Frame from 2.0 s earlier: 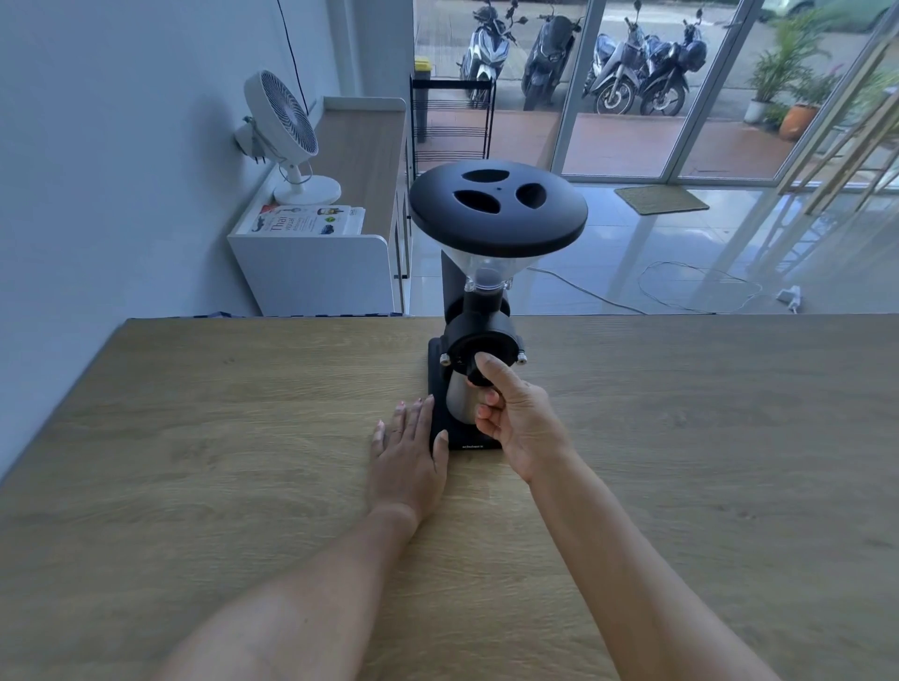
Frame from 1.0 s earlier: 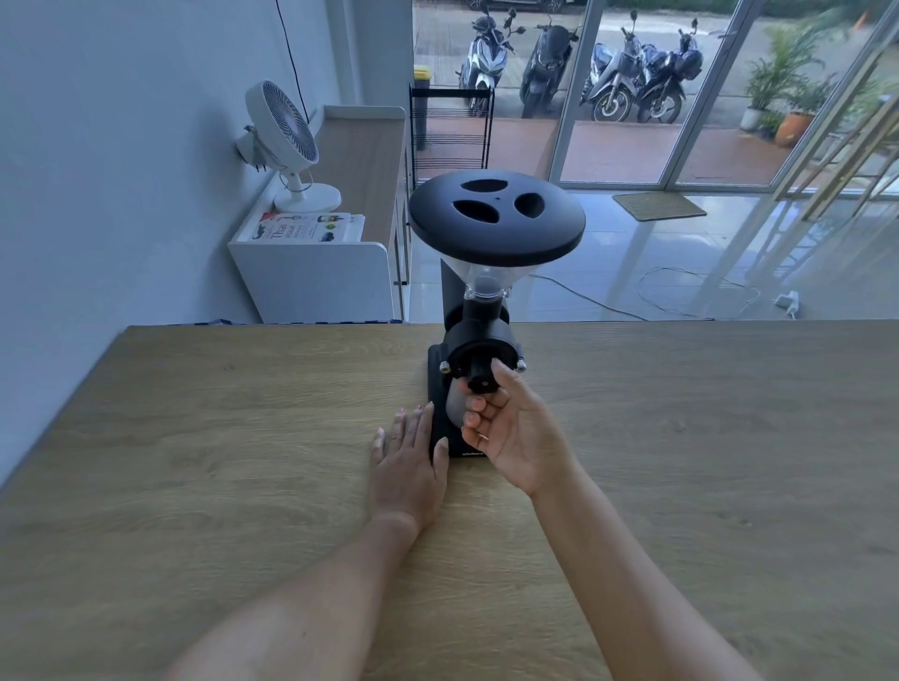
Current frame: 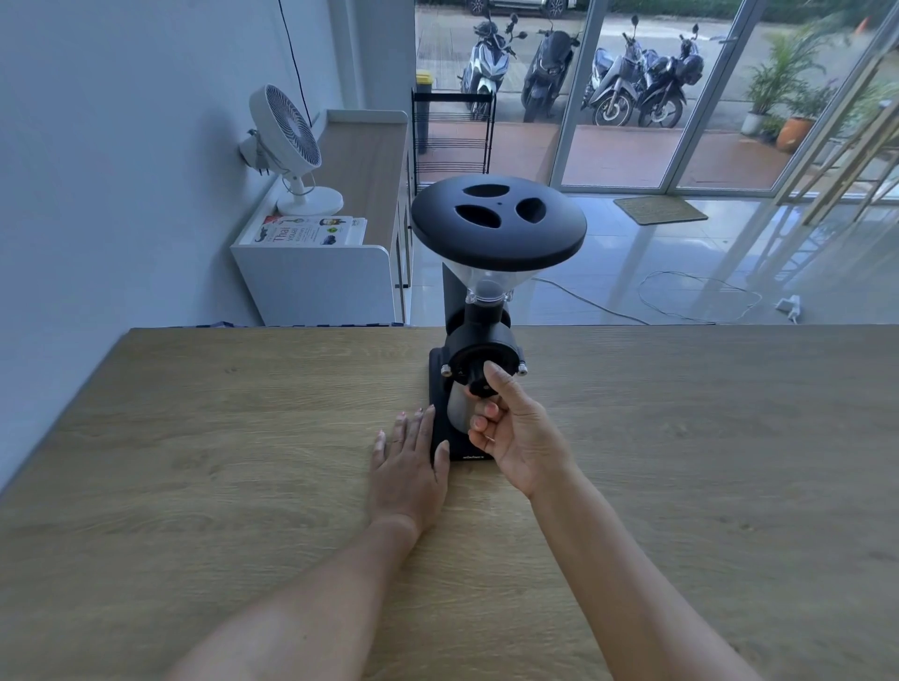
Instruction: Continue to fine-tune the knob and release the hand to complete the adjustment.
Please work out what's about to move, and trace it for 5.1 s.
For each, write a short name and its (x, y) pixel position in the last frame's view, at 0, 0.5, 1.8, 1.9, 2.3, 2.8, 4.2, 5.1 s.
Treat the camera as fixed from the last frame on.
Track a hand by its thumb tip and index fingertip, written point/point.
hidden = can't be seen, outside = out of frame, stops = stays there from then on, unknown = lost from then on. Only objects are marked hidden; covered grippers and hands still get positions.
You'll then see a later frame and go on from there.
right hand: (483, 367)/(468, 387) (480, 368)/(469, 389) (489, 367)/(464, 389) (490, 366)/(465, 389) (486, 366)/(468, 388) (497, 366)/(450, 393) (486, 367)/(469, 389) (480, 368)/(483, 393)

